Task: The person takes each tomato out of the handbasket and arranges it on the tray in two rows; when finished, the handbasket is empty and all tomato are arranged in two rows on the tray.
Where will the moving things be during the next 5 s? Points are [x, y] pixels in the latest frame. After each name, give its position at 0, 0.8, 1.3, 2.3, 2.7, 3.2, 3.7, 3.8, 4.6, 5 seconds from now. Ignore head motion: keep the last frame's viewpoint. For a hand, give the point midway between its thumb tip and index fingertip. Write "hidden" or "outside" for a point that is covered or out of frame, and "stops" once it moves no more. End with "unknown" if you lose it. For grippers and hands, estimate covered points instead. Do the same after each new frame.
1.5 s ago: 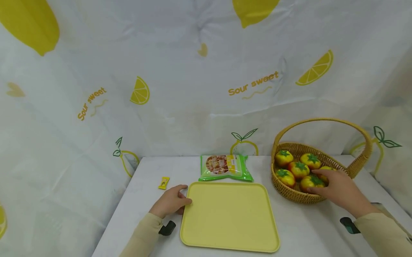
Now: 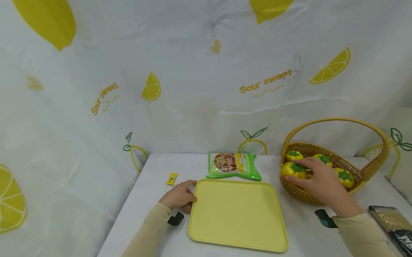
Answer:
yellow-red tomato: [294, 173] [228, 183] [212, 189] [210, 191] stops
right hand: [295, 171] [228, 182] [212, 188] [210, 190] [211, 189] [211, 190] [214, 186] [217, 184] [323, 178] [342, 176]

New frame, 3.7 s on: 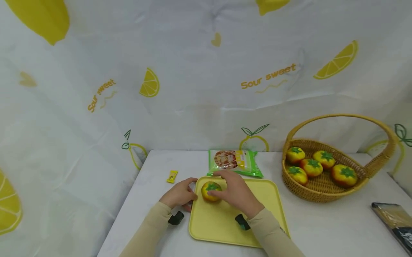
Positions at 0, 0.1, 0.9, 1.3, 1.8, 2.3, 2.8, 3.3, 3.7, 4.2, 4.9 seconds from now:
yellow-red tomato: [344, 175] [344, 175] [344, 175] [345, 173] [340, 173] [338, 175] [324, 173] [280, 176] [251, 184] [238, 190] [236, 192]
right hand: [215, 184] [219, 182] [326, 175] [345, 173] [347, 175] [344, 176] [325, 173] [280, 175] [252, 185] [238, 191] [236, 193]

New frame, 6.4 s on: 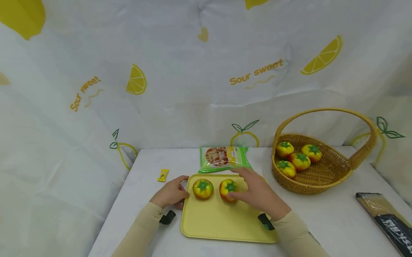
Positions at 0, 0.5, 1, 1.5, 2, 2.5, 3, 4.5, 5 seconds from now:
yellow-red tomato: [286, 169] [286, 169] [286, 169] [287, 169] [288, 165] [275, 169] [258, 182] [253, 189] [253, 190]
right hand: [235, 182] [285, 163] [292, 169] [291, 171] [295, 167] [281, 170] [263, 183] [258, 191] [257, 191]

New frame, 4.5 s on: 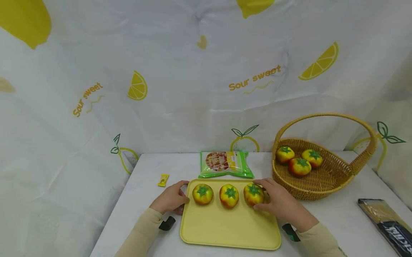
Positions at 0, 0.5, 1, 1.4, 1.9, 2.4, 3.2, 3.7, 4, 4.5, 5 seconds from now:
yellow-red tomato: [312, 158] [312, 158] [312, 158] [312, 158] [312, 158] [311, 156] [310, 155] [311, 154] [311, 153] [302, 165] [264, 178]
right hand: [258, 196] [258, 196] [263, 189] [295, 173] [319, 158] [319, 155] [315, 157] [318, 155] [316, 153] [304, 162] [266, 178]

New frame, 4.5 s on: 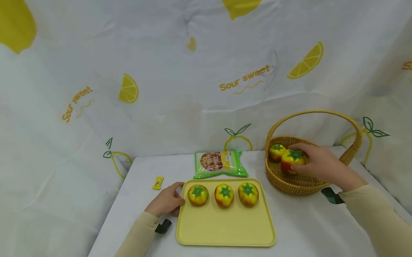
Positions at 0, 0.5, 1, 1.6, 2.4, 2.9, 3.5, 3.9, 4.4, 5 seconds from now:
yellow-red tomato: [294, 161] [257, 176] [217, 201] [199, 217] [195, 220] stops
right hand: [295, 159] [259, 176] [217, 202] [198, 219] [195, 221] [196, 221] [229, 190] [284, 166] [296, 163] [295, 163]

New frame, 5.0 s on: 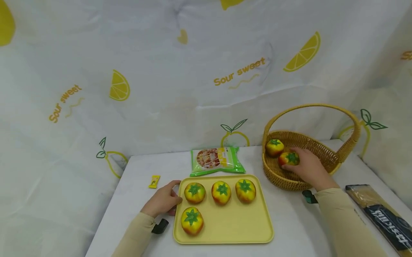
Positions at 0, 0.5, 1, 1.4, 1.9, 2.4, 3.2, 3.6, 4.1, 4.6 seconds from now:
yellow-red tomato: [288, 160] [290, 161] [278, 165] [251, 181] [229, 206] [224, 218] stops
right hand: [293, 159] [294, 160] [279, 164] [252, 181] [230, 207] [225, 220] [224, 224] [225, 223] [226, 221] [236, 207]

